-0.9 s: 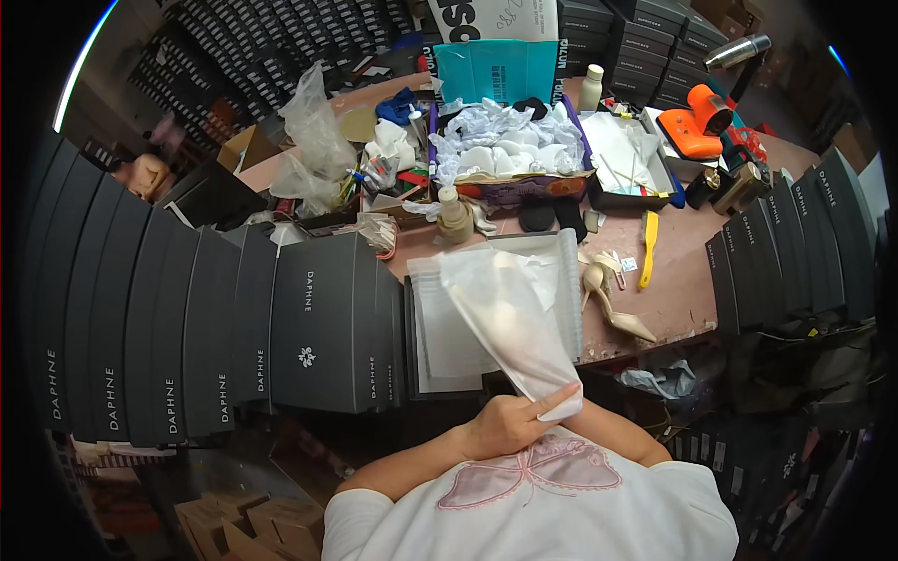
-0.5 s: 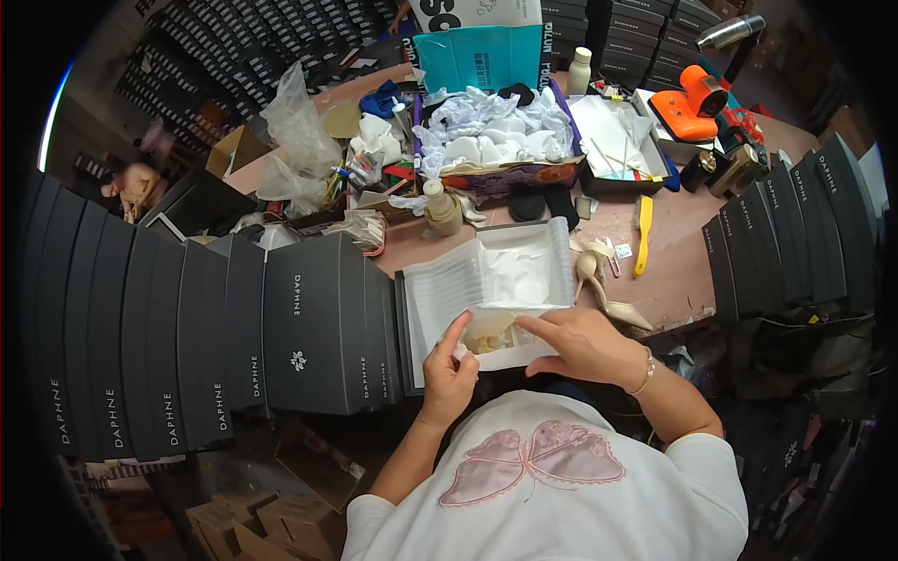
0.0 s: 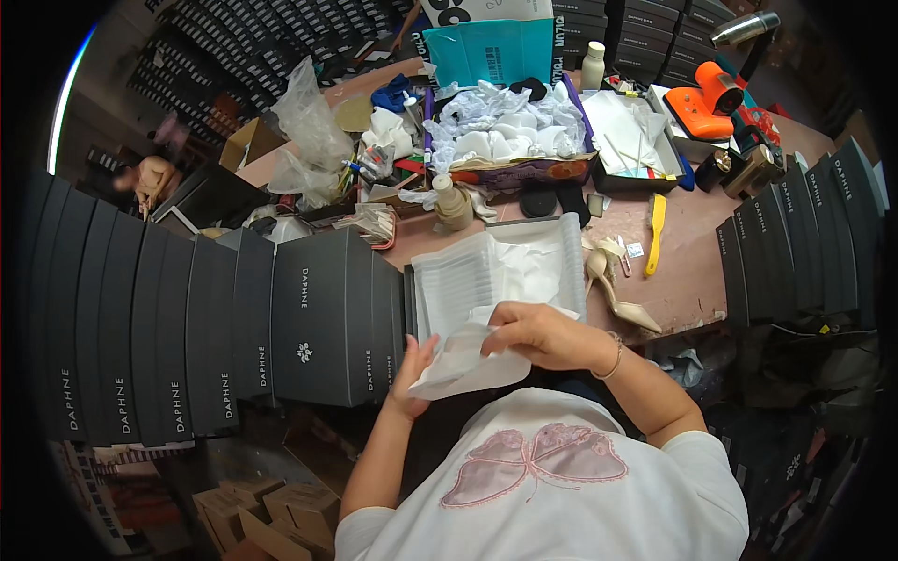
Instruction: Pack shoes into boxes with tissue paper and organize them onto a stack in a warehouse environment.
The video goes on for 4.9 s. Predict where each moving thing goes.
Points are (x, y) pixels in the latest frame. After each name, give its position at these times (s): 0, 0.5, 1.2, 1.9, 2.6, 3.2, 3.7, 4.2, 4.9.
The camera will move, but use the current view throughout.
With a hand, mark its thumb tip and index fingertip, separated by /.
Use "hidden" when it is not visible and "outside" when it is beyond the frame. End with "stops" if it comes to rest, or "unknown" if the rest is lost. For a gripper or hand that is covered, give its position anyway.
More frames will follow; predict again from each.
beige shoe in a white dust bag: (471, 359) (599, 315) (524, 298) (518, 283) (518, 283) (518, 283) (518, 283) (518, 283) (525, 289)
beige high-heeled shoe with bow: (617, 295) (617, 295) (617, 295) (542, 311) (591, 354) (637, 331) (615, 312) (620, 305) (626, 288)
white fabric dust bag: (530, 272) (530, 272) (517, 211) (598, 278) (598, 278) (552, 225) (567, 242) (609, 287) (627, 280)
left hand: (415, 338)/(440, 334) (578, 373)/(576, 324) (494, 258)/(483, 265) (547, 333)/(550, 316) (563, 358)/(569, 340) (557, 272)/(564, 263) (539, 300)/(561, 272) (627, 375)/(650, 356) (473, 370)/(469, 357)
right hand: (508, 350)/(491, 349) (622, 333)/(595, 311) (533, 320)/(547, 296) (576, 345)/(562, 336) (601, 375)/(589, 348) (713, 341)/(672, 319) (676, 315)/(643, 307) (645, 328)/(624, 310) (521, 328)/(525, 308)

